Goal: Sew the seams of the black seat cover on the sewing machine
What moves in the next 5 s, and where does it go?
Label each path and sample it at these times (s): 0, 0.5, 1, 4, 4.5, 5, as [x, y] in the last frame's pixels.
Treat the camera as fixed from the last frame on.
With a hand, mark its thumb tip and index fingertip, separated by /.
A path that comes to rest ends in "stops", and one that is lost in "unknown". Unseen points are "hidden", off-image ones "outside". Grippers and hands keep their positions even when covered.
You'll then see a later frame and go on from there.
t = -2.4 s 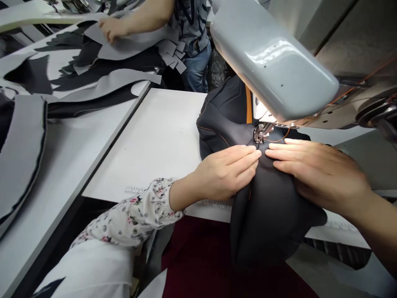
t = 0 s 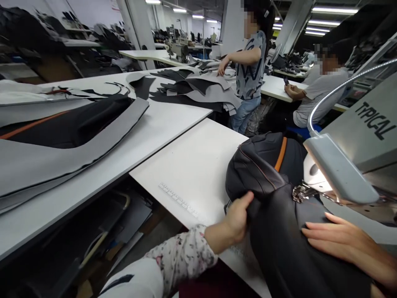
black seat cover with orange stripe: [282, 211] [281, 210] [290, 218] [272, 191] [287, 212] [286, 213]
left hand: [254, 192]/[264, 201] [255, 174]/[245, 183] [276, 223]/[286, 222] [255, 249]/[274, 243] [246, 238]/[261, 238] [254, 221]/[250, 227]

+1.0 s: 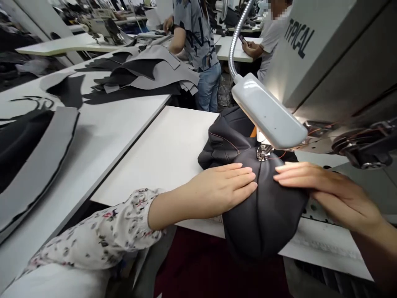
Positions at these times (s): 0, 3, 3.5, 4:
black seat cover with orange stripe: [257, 182] [240, 162] [264, 174] [262, 175]
left hand: [245, 192]/[256, 186] [235, 221]/[251, 208] [226, 215]/[240, 209] [222, 200]/[222, 206]

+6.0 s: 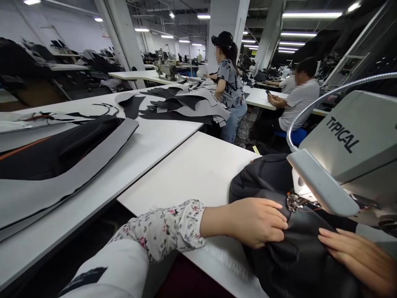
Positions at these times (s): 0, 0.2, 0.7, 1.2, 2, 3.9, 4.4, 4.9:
black seat cover with orange stripe: [288, 228] [290, 237] [291, 230] [291, 230] [291, 224] [285, 209] [293, 221] [297, 241]
left hand: [269, 239]/[272, 239] [271, 242]/[277, 240] [276, 234]/[285, 240] [276, 231]/[287, 235] [277, 211]/[292, 223] [292, 269]/[273, 244] [315, 282]/[272, 237] [302, 286]/[299, 255]

